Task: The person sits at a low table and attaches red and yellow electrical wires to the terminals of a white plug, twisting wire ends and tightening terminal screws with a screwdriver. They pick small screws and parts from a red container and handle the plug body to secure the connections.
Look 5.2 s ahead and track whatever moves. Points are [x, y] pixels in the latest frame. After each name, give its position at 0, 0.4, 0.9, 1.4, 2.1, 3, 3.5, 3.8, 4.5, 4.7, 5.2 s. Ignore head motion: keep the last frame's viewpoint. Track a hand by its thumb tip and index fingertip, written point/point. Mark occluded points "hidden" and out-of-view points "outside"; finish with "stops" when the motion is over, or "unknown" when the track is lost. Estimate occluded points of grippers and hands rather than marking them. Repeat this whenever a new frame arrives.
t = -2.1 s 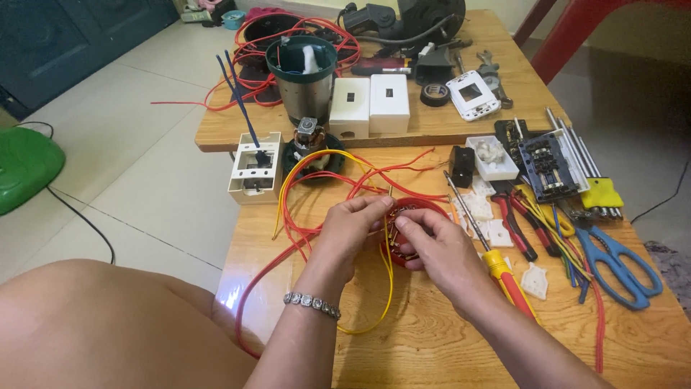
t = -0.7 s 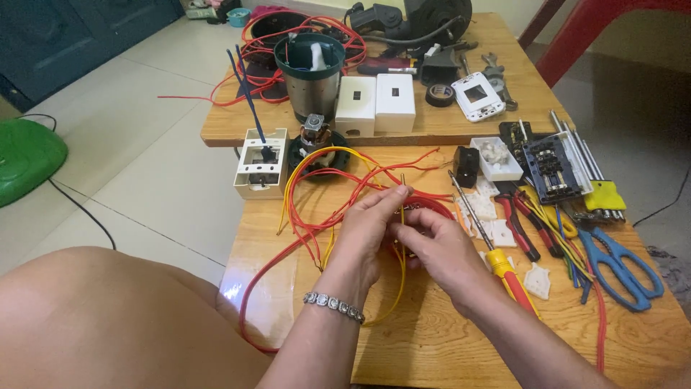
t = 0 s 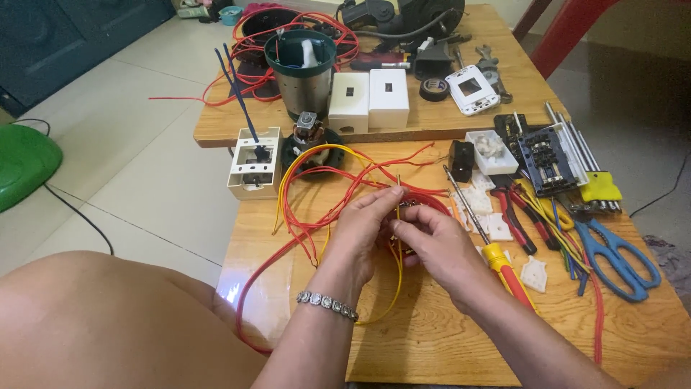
yellow wire: [393, 301] [393, 302] [394, 302] [394, 300] [403, 302] [408, 304] [407, 304] [407, 304] [401, 304] [404, 301] [407, 297]
brass plug pin: [399, 184] [400, 183] [399, 182] [398, 182] [389, 185] [386, 188] [387, 188] [388, 189] [391, 185] [389, 183] [399, 193]
left hand: [396, 189]/[401, 191] [396, 188]/[402, 192] [396, 187]/[402, 192] [396, 188]/[402, 191] [388, 189]/[391, 194] [378, 186]/[386, 189] [379, 187]/[388, 191] [381, 188]/[387, 193] [382, 184]/[392, 189] [381, 182]/[387, 186] [390, 183]/[395, 189]
right hand: [396, 223]/[389, 223] [395, 222]/[389, 223] [395, 221]/[388, 221] [396, 221]/[389, 221] [405, 219]/[399, 216] [411, 213]/[403, 220] [412, 212]/[403, 222] [412, 210]/[405, 220] [408, 210]/[399, 218] [404, 207]/[399, 214] [408, 204]/[405, 206]

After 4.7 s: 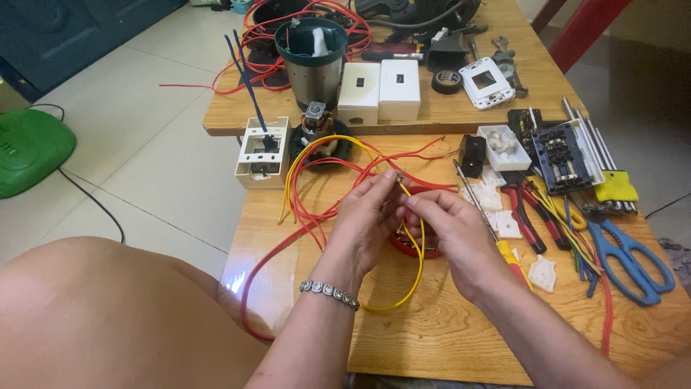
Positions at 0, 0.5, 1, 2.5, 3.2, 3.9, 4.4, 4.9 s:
brass plug pin: [397, 175] [407, 185] [410, 184] [412, 190] [405, 202] [390, 187] [393, 185] [396, 185]
left hand: [389, 174]/[396, 179] [399, 176]/[403, 182] [405, 175]/[410, 183] [409, 181]/[413, 187] [396, 187]/[403, 197] [378, 175]/[385, 168] [386, 173]/[383, 178] [390, 174]/[386, 179]
right hand: [412, 200]/[408, 207] [417, 197]/[413, 199] [428, 195]/[418, 208] [419, 197]/[410, 209] [424, 198]/[419, 201] [416, 203]/[416, 202] stops

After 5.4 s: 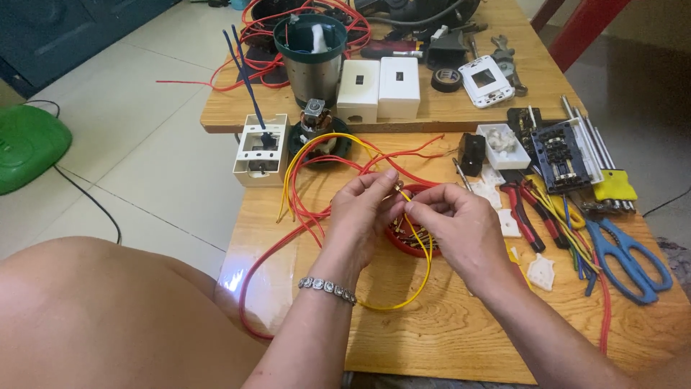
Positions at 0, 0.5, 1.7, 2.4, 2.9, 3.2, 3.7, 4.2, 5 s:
yellow and red screwdriver: [510, 253] [510, 253] [482, 249] [485, 248] [485, 247] [488, 245] [489, 244] [489, 246] [467, 184]
brass plug pin: [396, 186] [388, 186] [376, 177] [382, 183] [385, 184] [389, 183] [395, 184] [390, 178] [384, 182]
left hand: [390, 172]/[387, 176] [383, 172]/[383, 174] [369, 180]/[374, 175] [375, 183]/[381, 178] [380, 183]/[387, 178] [383, 183]/[390, 178] [389, 185]/[395, 177] [383, 178]/[388, 173] [373, 177]/[377, 179]
right hand: [412, 206]/[415, 206] [416, 207]/[419, 207] [446, 233]/[447, 247] [447, 234]/[452, 242] [448, 229]/[451, 241] [446, 234]/[452, 231] [441, 225]/[442, 240] [443, 220]/[442, 215] [425, 225]/[438, 232]

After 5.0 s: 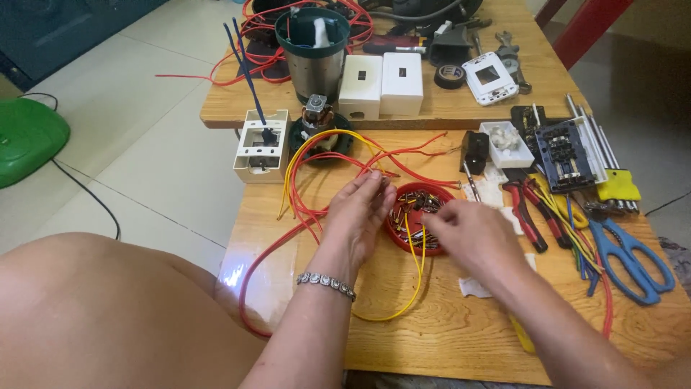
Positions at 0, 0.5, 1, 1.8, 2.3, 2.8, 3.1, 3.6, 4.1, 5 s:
yellow wire: [410, 304] [409, 296] [409, 294] [409, 291] [408, 292] [405, 293] [402, 295] [401, 296] [397, 298] [397, 302]
yellow and red screwdriver: [499, 270] [499, 270] [499, 270] [499, 270] [499, 270] [499, 263] [508, 250] [511, 240] [503, 240] [502, 242]
brass plug pin: [385, 178] [391, 179] [393, 179] [395, 176] [398, 173] [395, 175] [394, 177] [392, 182] [398, 186] [400, 190]
left hand: [375, 173]/[378, 174] [379, 175]/[381, 173] [382, 174]/[387, 175] [390, 175]/[393, 175] [395, 176]/[398, 177] [391, 181]/[395, 179] [390, 182]/[393, 180] [388, 184]/[393, 182] [394, 190]/[397, 188] [397, 193]/[401, 192]
right hand: [426, 222]/[439, 228] [412, 208]/[415, 208] [411, 204]/[415, 213] [410, 198]/[411, 208] [417, 200]/[416, 204] [472, 223]/[492, 228] [494, 203]/[498, 207] [474, 230]/[473, 231] [466, 229]/[468, 219] [463, 234]/[465, 227]

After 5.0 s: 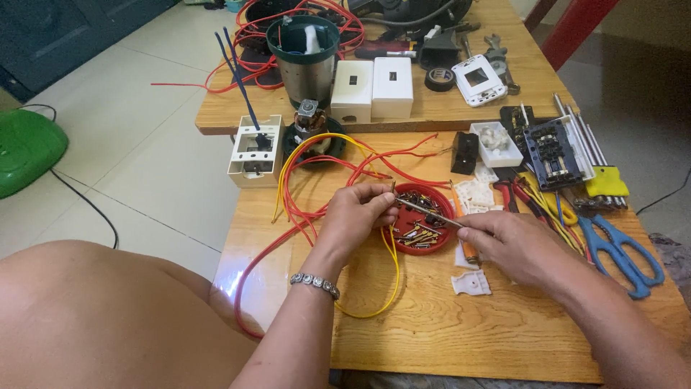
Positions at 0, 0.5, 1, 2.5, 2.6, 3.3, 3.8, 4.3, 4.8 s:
yellow and red screwdriver: [493, 240] [497, 242] [500, 242] [502, 242] [502, 244] [513, 246] [511, 250] [510, 258] [514, 258]
brass plug pin: [393, 191] [396, 192] [399, 193] [401, 194] [401, 195] [405, 197] [405, 200] [410, 201] [411, 198]
left hand: [390, 194]/[393, 193] [393, 195]/[395, 193] [394, 194]/[399, 193] [396, 196]/[399, 196] [396, 197]/[399, 197] [400, 201]/[403, 201] [401, 203]/[405, 200] [405, 204]/[409, 201] [408, 201]/[411, 200]
right hand: [455, 233]/[457, 226] [460, 225]/[462, 236] [460, 237]/[465, 235] [443, 220]/[442, 228] [443, 221]/[443, 234] [439, 229]/[437, 226] [441, 224]/[437, 235] [442, 221]/[433, 235] [439, 220]/[431, 240]

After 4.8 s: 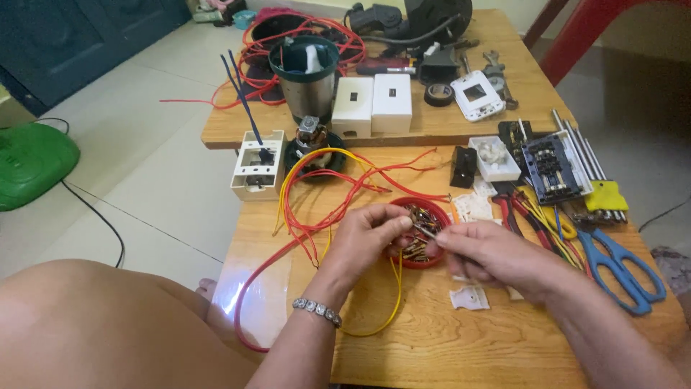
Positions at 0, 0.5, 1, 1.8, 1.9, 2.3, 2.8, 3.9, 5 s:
yellow wire: [393, 317] [391, 318] [391, 317] [381, 309] [382, 309] [393, 309] [398, 303] [416, 316] [402, 309]
yellow and red screwdriver: [516, 279] [532, 275] [518, 275] [496, 275] [493, 272] [497, 261] [484, 272] stops
brass plug pin: [411, 216] [407, 210] [411, 215] [376, 188] [371, 186] [378, 191] [375, 190] [391, 207] [441, 203]
left hand: [408, 220]/[412, 218] [401, 215]/[406, 216] [404, 217]/[408, 218] [377, 190]/[381, 198] [369, 188]/[377, 194] [375, 188]/[380, 188] [377, 181]/[382, 189] [396, 206]/[397, 209] [418, 226]/[420, 219]
right hand: [439, 239]/[432, 259] [426, 234]/[433, 234] [431, 234]/[424, 251] [454, 192]/[441, 185] [454, 190]/[450, 180] [454, 193]/[463, 176] [392, 241]/[413, 232] [490, 211]/[494, 210] [447, 214]/[448, 215]

